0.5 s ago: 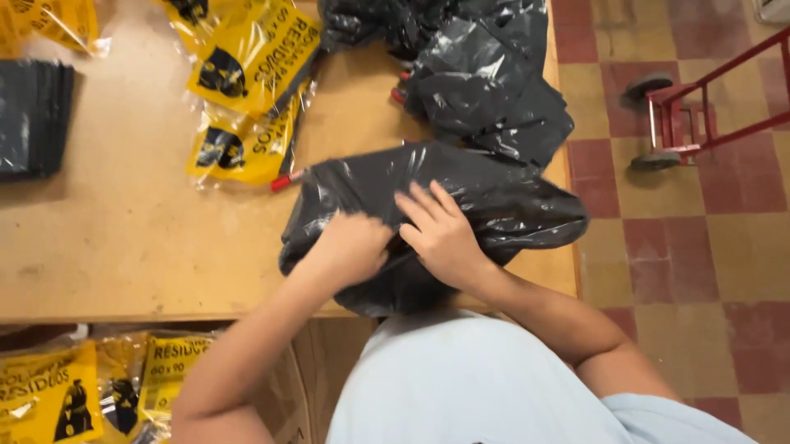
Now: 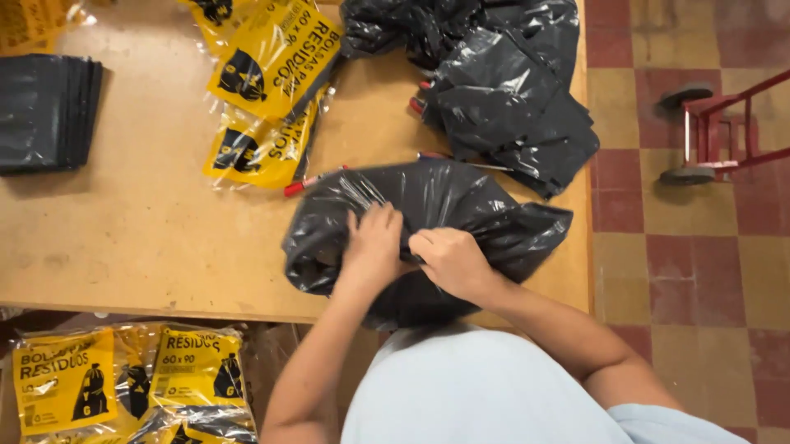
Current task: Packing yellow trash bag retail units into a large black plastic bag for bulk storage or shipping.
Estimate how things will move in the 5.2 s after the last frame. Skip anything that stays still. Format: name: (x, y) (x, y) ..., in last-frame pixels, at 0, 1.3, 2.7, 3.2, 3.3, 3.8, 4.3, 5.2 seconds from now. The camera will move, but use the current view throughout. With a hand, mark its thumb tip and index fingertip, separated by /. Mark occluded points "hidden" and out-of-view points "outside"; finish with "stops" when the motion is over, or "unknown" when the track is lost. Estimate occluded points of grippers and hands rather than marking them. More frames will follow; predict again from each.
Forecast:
large filled black plastic bag: (413, 237) (404, 232) (406, 250) (399, 252) (401, 253) (415, 241) (406, 238) (414, 245)
screwdriver with dark red and blue handle: (447, 159) hidden (422, 174) (433, 302) (442, 319) (401, 147) (381, 149) (381, 149)
left hand: (415, 268)/(399, 215) (402, 244)/(407, 230) (383, 265)/(409, 241) (396, 248)/(404, 236) (394, 248)/(401, 235) (403, 246)/(404, 227) (403, 243)/(403, 229) (400, 245)/(408, 235)
right hand: (421, 258)/(417, 253) (378, 167)/(377, 172) (433, 135)/(418, 121) (442, 329)/(429, 311) (478, 346)/(473, 346) (473, 94)/(470, 82) (398, 116)/(411, 107) (415, 269)/(405, 223)

